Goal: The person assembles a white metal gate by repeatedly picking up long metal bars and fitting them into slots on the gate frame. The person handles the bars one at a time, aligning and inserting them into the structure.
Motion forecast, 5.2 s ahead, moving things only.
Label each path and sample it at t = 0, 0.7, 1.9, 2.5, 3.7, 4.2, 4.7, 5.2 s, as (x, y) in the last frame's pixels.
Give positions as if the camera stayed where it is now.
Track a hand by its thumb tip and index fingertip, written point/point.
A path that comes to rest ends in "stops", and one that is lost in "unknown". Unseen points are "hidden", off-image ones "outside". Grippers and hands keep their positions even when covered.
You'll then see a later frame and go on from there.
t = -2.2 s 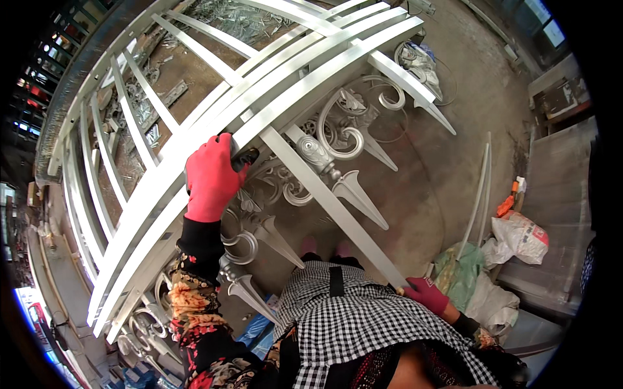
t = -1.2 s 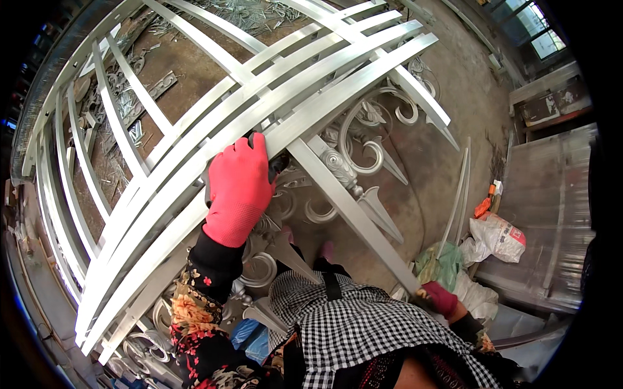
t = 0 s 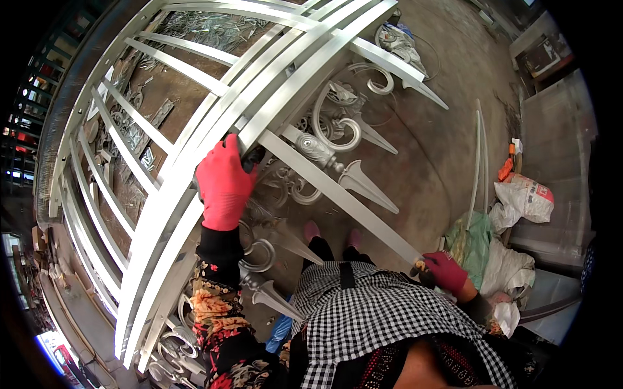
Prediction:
long white metal bar: (362, 216) (392, 218) (249, 370) (215, 363) (203, 373) (225, 377) (224, 385) (221, 378)
white slotted gate rail: (255, 126) (195, 210) (211, 375) (211, 375) (211, 375) (147, 312) (141, 315) (137, 332)
left hand: (252, 163)/(232, 143) (255, 153)/(235, 146) outside outside (136, 338)/(123, 326) (143, 348)/(129, 337) (144, 340)/(130, 323) (140, 339)/(128, 326)
right hand: (422, 276)/(419, 265) (443, 287)/(440, 278) (278, 386)/(299, 370) outside/(292, 371) outside outside outside outside

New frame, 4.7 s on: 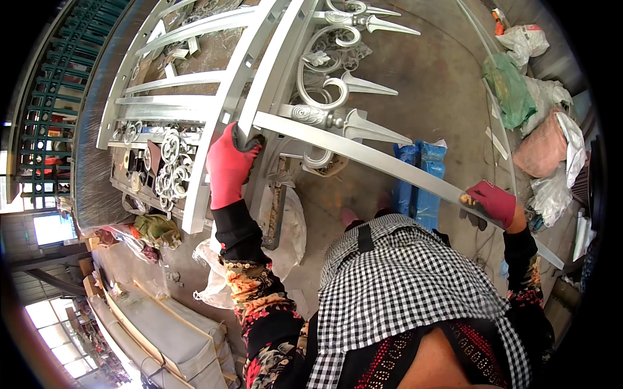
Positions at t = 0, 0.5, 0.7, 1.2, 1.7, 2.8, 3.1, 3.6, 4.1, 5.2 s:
long white metal bar: (404, 172) (392, 179) (387, 182) (407, 164) (410, 158) (393, 157) (390, 152) (389, 147) (375, 145) (388, 152)
white slotted gate rail: (274, 53) (276, 49) (278, 42) (283, 37) (282, 43) (278, 42) (288, 35) stops
white slotted gate rail: (243, 53) (243, 53) (243, 53) (243, 53) (243, 53) (243, 53) (253, 40) (254, 34) (255, 38) (254, 39)
left hand: (258, 147)/(235, 128) (251, 147)/(233, 127) (251, 143)/(232, 130) (254, 146)/(234, 123) (258, 152)/(237, 116) (257, 152)/(238, 120) (228, 142)/(206, 123) (221, 143)/(205, 138) stops
right hand: (469, 202)/(465, 207) (465, 215)/(457, 205) (459, 216)/(449, 206) (469, 184)/(463, 180) (467, 183)/(461, 177) (440, 171)/(431, 161) (444, 166)/(435, 155) (445, 161)/(433, 149) (439, 163)/(430, 155) (443, 164)/(431, 157)

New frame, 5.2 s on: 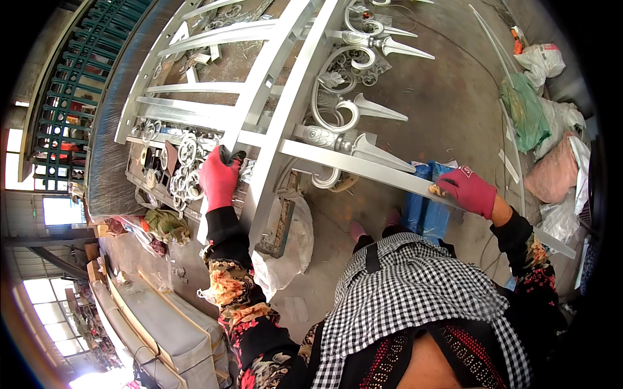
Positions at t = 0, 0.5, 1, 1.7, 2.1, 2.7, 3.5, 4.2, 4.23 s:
long white metal bar: (394, 178) (395, 179) (391, 178) (366, 177) (365, 182) (352, 169) (305, 153) (294, 136) (293, 135)
white slotted gate rail: (307, 58) (307, 58) (307, 58) (307, 58) (307, 58) (307, 58) (271, 52) (285, 52) (288, 49)
white slotted gate rail: (273, 53) (274, 56) (272, 54) (268, 59) (263, 65) (267, 60) (267, 49) stops
left hand: (237, 160)/(223, 150) (236, 163)/(220, 151) (237, 162)/(222, 151) (236, 160)/(219, 149) (234, 160)/(219, 150) (241, 160)/(225, 157) (251, 152)/(237, 162) (279, 172)/(243, 135) (278, 173)/(242, 135)
right hand: (448, 193)/(437, 186) (448, 199)/(441, 189) (446, 201)/(439, 192) (444, 207)/(436, 193) (429, 215)/(426, 198) (422, 212)/(430, 195) (385, 184)/(378, 171) (291, 155)/(305, 132) (296, 156)/(307, 130)

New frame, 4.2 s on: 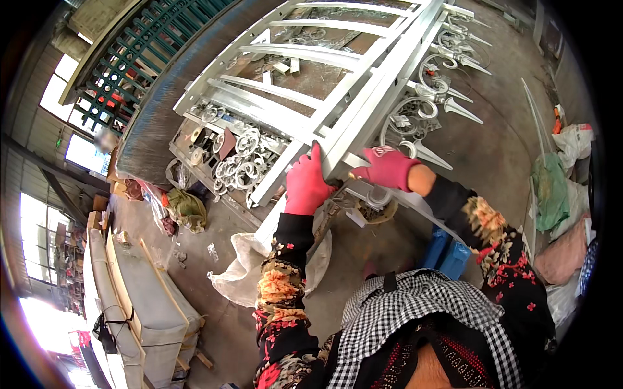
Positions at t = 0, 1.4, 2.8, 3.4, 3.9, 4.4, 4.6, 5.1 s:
long white metal bar: (352, 160) (356, 158) (359, 157) (344, 112) stops
white slotted gate rail: (382, 88) (382, 94) (454, 108) (524, 126) hidden hidden hidden hidden
white slotted gate rail: (357, 78) (366, 85) (436, 100) (514, 115) hidden hidden hidden hidden
left hand: (334, 187)/(313, 145) (320, 170)/(300, 138) (312, 177)/(300, 145) (313, 174)/(302, 141) (319, 177)/(302, 146) (522, 132)/(526, 115) (519, 201)/(522, 186) (479, 237)/(473, 231)
right hand: (356, 175)/(368, 158) (382, 194)/(388, 162) (364, 192)/(377, 171) (561, 249)/(569, 228) unknown

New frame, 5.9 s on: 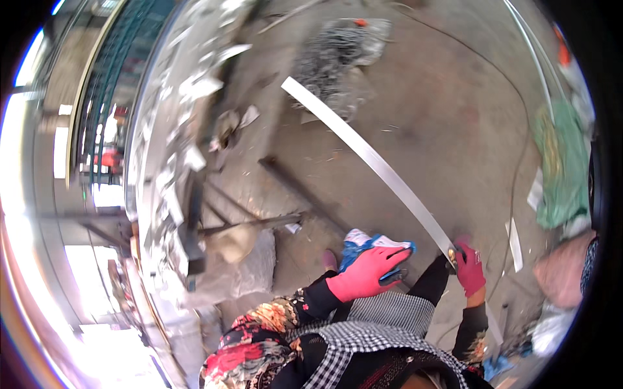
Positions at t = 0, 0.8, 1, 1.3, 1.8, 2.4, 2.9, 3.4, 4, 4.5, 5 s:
long white metal bar: (414, 204) (162, 283) (147, 279) (166, 278) (162, 265) (131, 261) (108, 269) (116, 269) (119, 261) (116, 257) (123, 247)
white slotted gate rail: hidden (104, 205) (122, 182) (124, 180) (130, 170) (131, 180) (134, 185) (136, 180) (141, 176) (144, 171) (146, 170)
white slotted gate rail: hidden (102, 200) (118, 180) (119, 179) (123, 171) (123, 184) (125, 189) (126, 186) stops
left hand: (396, 278)/(406, 252) (146, 215)/(129, 202) (167, 192)/(150, 180) (166, 188)/(152, 179) (166, 189)/(154, 177) (166, 192)/(154, 179) (165, 189)/(153, 176) (168, 189)/(149, 179) (173, 189)/(156, 183) (167, 190)/(156, 183) (166, 190)/(158, 185)
right hand: (455, 254)/(457, 246) (321, 275)/(333, 275) (305, 298)/(316, 294) (304, 326)/(299, 310) (258, 289)/(272, 284) (257, 307)/(261, 292) (258, 294)/(272, 292) (246, 284)/(262, 290) (240, 304)/(263, 317) (287, 313)/(290, 287) (293, 315)/(296, 293)

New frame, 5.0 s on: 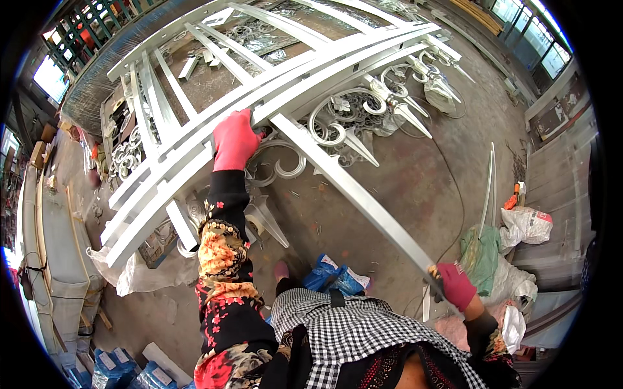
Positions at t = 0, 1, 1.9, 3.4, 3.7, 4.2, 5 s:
long white metal bar: (370, 206) (353, 214) (358, 207) (365, 211) (359, 210) (362, 208) (353, 211)
left hand: (261, 135)/(246, 119) (259, 138)/(244, 126) (262, 143)/(247, 129) (242, 102)/(232, 106) (240, 100)/(228, 106) (241, 99)/(231, 104) (243, 96)/(232, 98)
right hand: (431, 286)/(429, 274) (417, 296)/(417, 281) (422, 277)/(420, 263) (408, 268)/(404, 251) (407, 270)/(399, 252) (411, 265)/(406, 251) (381, 241)/(374, 231)

